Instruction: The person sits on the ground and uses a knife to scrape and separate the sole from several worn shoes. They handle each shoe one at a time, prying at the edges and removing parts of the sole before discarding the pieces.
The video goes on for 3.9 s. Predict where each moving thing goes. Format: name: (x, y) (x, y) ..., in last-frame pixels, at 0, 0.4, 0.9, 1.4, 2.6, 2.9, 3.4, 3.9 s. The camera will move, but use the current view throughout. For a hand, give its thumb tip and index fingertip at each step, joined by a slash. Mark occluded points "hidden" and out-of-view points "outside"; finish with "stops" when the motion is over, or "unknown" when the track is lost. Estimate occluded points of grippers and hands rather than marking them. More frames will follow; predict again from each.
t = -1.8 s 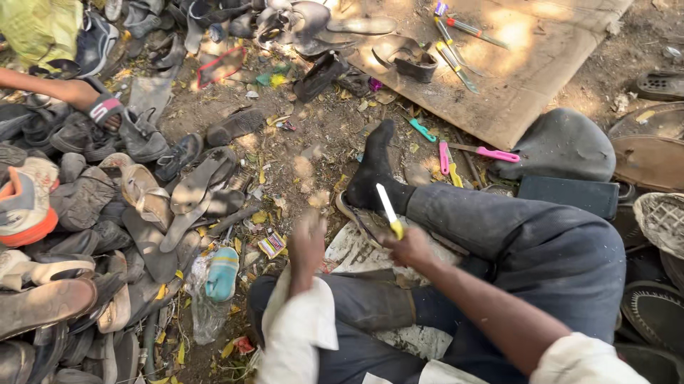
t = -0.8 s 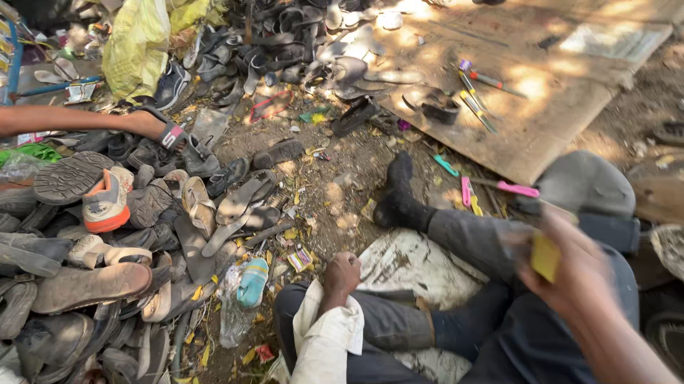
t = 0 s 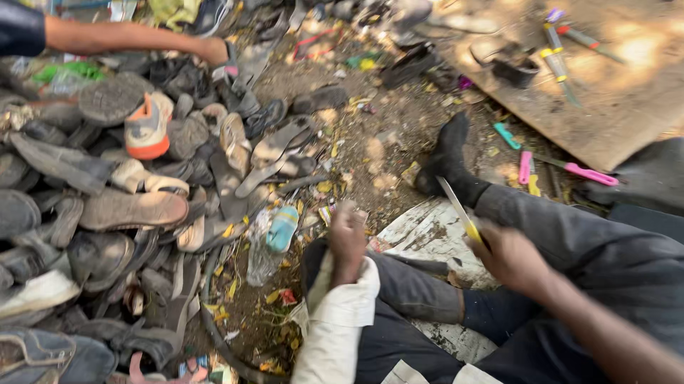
yellow-handled knife: (463, 215) (460, 253) (457, 260) (491, 241) (460, 251) (461, 259) (465, 262) (456, 263)
tan sandal with cream straps: (150, 181) (150, 181) (150, 181) (150, 181) (138, 175) (168, 194) (303, 192) (340, 212)
brown-soled tan sandal: (134, 210) (134, 210) (134, 210) (134, 210) (121, 217) (139, 225) (283, 223) (308, 236)
left hand: (360, 213)/(353, 204) (202, 207)/(169, 185) (206, 208)/(169, 180) (36, 201)/outside (172, 179)/(145, 166) (193, 200)/(170, 188) (337, 215)/(333, 205) (239, 222)/(232, 228)
right hand: (470, 240)/(481, 239) (469, 262)/(477, 263) (469, 270)/(477, 268) (498, 253)/(507, 249) (470, 261)/(474, 254) (475, 270)/(472, 262) (475, 270)/(478, 264) (471, 272)/(472, 266)

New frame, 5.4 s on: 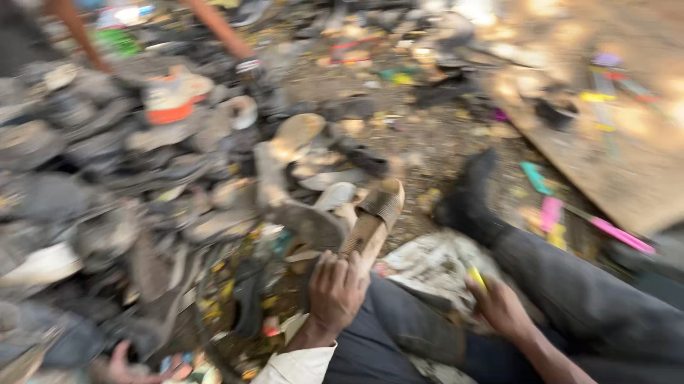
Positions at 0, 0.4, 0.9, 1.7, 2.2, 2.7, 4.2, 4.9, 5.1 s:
yellow-handled knife: (476, 277) (497, 248) outside (531, 288) (508, 303) (494, 305) (498, 291) (490, 294) (483, 307)
black leather shoe: (310, 225) (310, 225) (294, 233) (411, 254) (414, 256) (416, 264) (405, 261) (404, 241) (407, 234)
tan slide sandal with dark strap: (373, 221) (462, 274) (664, 332) hidden hidden hidden hidden hidden hidden
left hand: (366, 272)/(355, 254) (449, 318)/(448, 297) (333, 226)/(285, 213) (404, 263)/(388, 243) (396, 246)/(391, 238) (401, 252)/(395, 250) (417, 130)/(399, 112) (406, 251)/(397, 244) (411, 246)/(402, 241)
right hand: (469, 282)/(471, 291) (476, 281)/(481, 276) (614, 304)/(599, 294) (516, 305)/(506, 308) (501, 311)/(495, 323) (489, 313)/(486, 322) (497, 304)/(496, 320) (495, 310)/(485, 321) (487, 329)/(478, 335)

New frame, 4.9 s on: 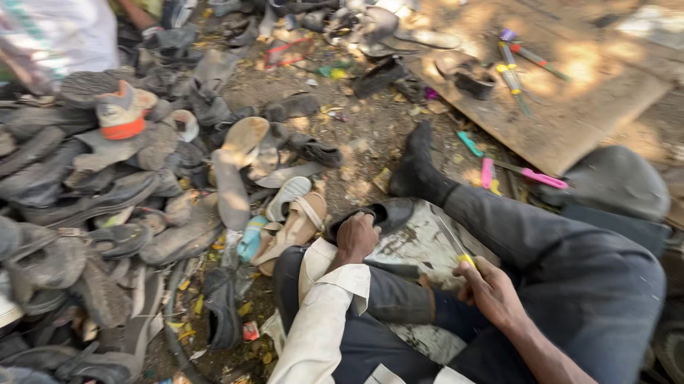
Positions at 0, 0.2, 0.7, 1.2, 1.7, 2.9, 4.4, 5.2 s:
yellow-handled knife: (457, 250) (453, 261) (400, 230) (400, 237) (394, 232) hidden (411, 275) (442, 266)
black leather shoe: (376, 219) (378, 212) (364, 220) (372, 214) (377, 214) (392, 217) (422, 226) (408, 221)
left hand: (380, 227)/(371, 223) (383, 222)/(375, 219) (382, 226)/(378, 229) (385, 223)/(378, 226) (383, 220)/(374, 224) (398, 237)/(392, 237) (413, 214)/(418, 219) (429, 247)/(425, 249)
right hand: (463, 263)/(457, 275) (458, 279)/(452, 287) (413, 244)/(419, 246) (406, 249)/(414, 251) (391, 241)/(395, 251) (401, 261)/(400, 263) (398, 277)/(394, 279) (438, 271)/(432, 284)

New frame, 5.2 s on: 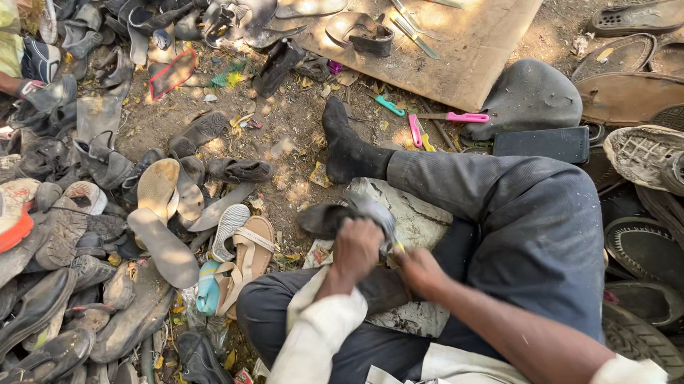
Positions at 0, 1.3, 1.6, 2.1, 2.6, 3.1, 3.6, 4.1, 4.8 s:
yellow-handled knife: (397, 245) (347, 225) (339, 233) (346, 244) (354, 227) (350, 240) (349, 278) (360, 265) (375, 264)
black leather shoe: (345, 220) (310, 219) (309, 221) (312, 222) (320, 218) (319, 212) (327, 218) (337, 214) (357, 218)
left hand: (375, 236)/(373, 240) (329, 204)/(328, 200) (306, 205)/(308, 200) (322, 213)/(319, 208) (339, 225)/(333, 222) (337, 219)/(326, 215) (331, 227)/(313, 214) (350, 238)/(342, 233) (359, 224)/(360, 215)
right hand: (394, 252)/(394, 266) (347, 233)/(355, 244) (343, 247)/(350, 257) (350, 254)/(358, 271) (355, 232)/(360, 248) (353, 252)/(364, 262) (353, 287)/(359, 304) (365, 270)/(367, 279) (373, 274)/(372, 286)

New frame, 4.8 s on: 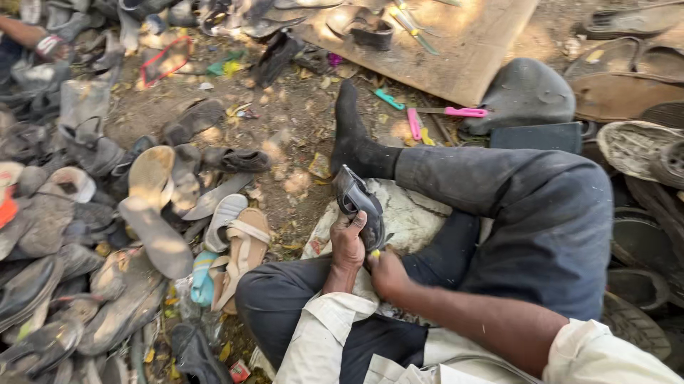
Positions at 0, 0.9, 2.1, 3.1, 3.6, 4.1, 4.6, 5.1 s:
yellow-handled knife: (375, 253) (348, 205) hidden (392, 158) (360, 208) (440, 182) (454, 191) (433, 189)
black leather shoe: (360, 206) (311, 210) (281, 237) (295, 175) hidden hidden hidden hidden
black stitched shoe sole: hidden (354, 226) (350, 220) (350, 220) (347, 222) (391, 198) hidden hidden
tan sandal with cream straps: (242, 256) (242, 256) (242, 256) (242, 256) (242, 256) (242, 256) (245, 244) (231, 235)
left hand: (362, 211)/(363, 203) (338, 225)/(325, 232) (325, 237)/(313, 235) (281, 169)/(268, 150) (337, 220)/(323, 213) (278, 217)/(273, 222) (266, 253)/(232, 245) (252, 244)/(213, 228)
right hand: (373, 263)/(371, 275) (360, 217)/(347, 203) (395, 235)/(388, 215) (406, 179)/(399, 161) (358, 225)/(369, 229) (417, 200)/(411, 205) (431, 199)/(425, 205) (419, 216)/(421, 219)

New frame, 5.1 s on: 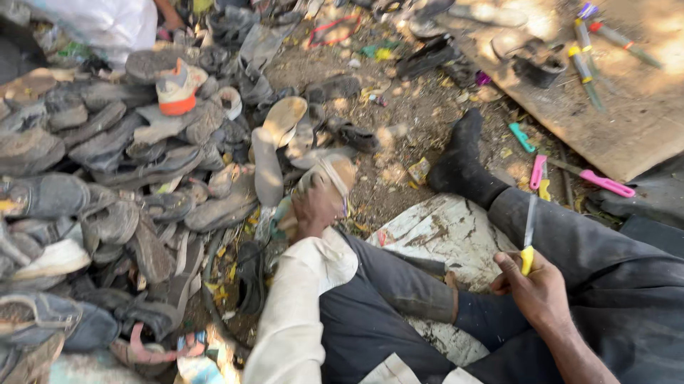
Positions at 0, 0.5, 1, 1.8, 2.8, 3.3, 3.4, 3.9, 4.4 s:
yellow-handled knife: (529, 240) (520, 239) (529, 249) (492, 247) (428, 216) (432, 237) (435, 239) (436, 258) (444, 231)
small dusty black shoe: (250, 277) (250, 277) (249, 235) (415, 195) (423, 202) (421, 204) (420, 203) (429, 210) (441, 207)
tan sandal with cream straps: (323, 190) (185, 358) (208, 369) (208, 369) hidden hidden hidden hidden hidden
left hand: (334, 205)/(312, 178) (199, 348)/(178, 344) (271, 251)/(260, 254) (410, 211)/(404, 208) (413, 215)/(413, 218) (416, 215)/(415, 211) (416, 217)/(414, 213) (429, 228)/(426, 223) (439, 226)/(439, 221)
right hand: (501, 258)/(500, 263) (491, 259)/(492, 262) (506, 262)/(505, 272) (489, 253)/(493, 266) (435, 232)/(438, 237) (441, 251)/(444, 243) (443, 255)/(446, 255) (438, 264)/(440, 270) (437, 248)/(443, 254)

